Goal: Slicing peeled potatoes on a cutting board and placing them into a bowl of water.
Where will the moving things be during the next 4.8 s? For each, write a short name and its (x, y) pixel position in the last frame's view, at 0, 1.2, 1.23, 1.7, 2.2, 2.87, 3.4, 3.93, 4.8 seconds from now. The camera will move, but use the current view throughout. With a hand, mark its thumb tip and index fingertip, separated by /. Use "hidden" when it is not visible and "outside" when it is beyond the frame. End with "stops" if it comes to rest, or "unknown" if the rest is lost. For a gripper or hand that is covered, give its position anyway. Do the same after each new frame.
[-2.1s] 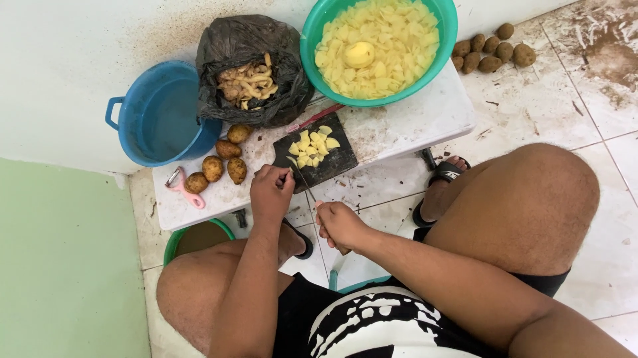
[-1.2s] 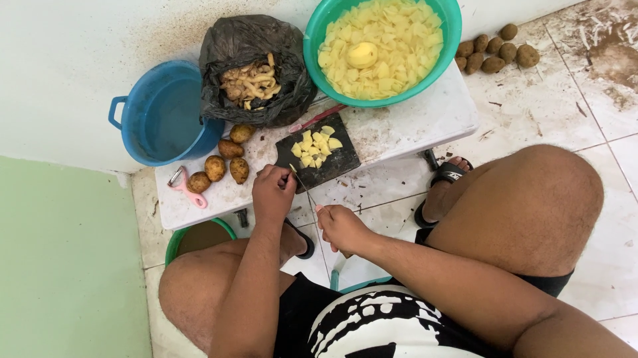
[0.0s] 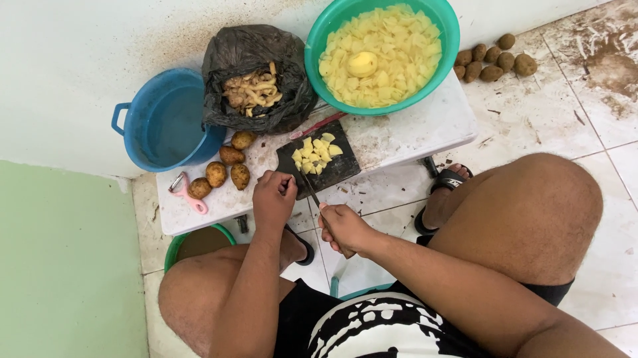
kitchen knife with brown handle: (318, 203) (314, 208) (315, 208) (315, 205) (327, 194) (343, 186) (351, 180) (343, 161) (330, 171)
left hand: (290, 181)/(290, 181) (291, 182)/(291, 182) (290, 182)/(291, 181) (292, 180)/(292, 180) (291, 173)/(292, 170) (289, 176)/(290, 160) (291, 178)/(286, 161) (291, 123)/(293, 118) (325, 71)/(333, 55)
right hand: (326, 204)/(321, 227) (324, 216)/(321, 234) (324, 216)/(322, 235) (322, 209)/(319, 229) (333, 202)/(336, 219) (344, 195)/(356, 193) (354, 194)/(363, 183) (344, 176)/(351, 181) (334, 187)/(345, 201)

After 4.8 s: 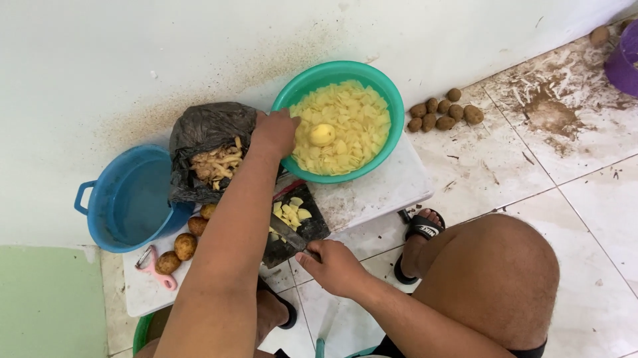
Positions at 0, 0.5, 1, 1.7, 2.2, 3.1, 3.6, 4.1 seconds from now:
kitchen knife with brown handle: (296, 241) (295, 241) (295, 253) (289, 261) (286, 261) (288, 262) (290, 263) (284, 264)
peeled potato chunk: hidden (288, 119) (271, 139) (254, 239) (255, 237) (253, 247) (256, 241) (262, 240)
left hand: (287, 138)/(293, 122) (288, 129)/(289, 112) (284, 137)/(279, 119) (254, 242)/(250, 228) (255, 242)/(253, 230) (243, 251)/(253, 232) (255, 248)/(257, 228) (264, 250)/(258, 242)
right hand: (301, 258)/(314, 270) (301, 259)/(311, 270) (306, 262)/(300, 279) (303, 268)/(300, 287) (298, 268)/(297, 288) (298, 271)/(299, 291) stops

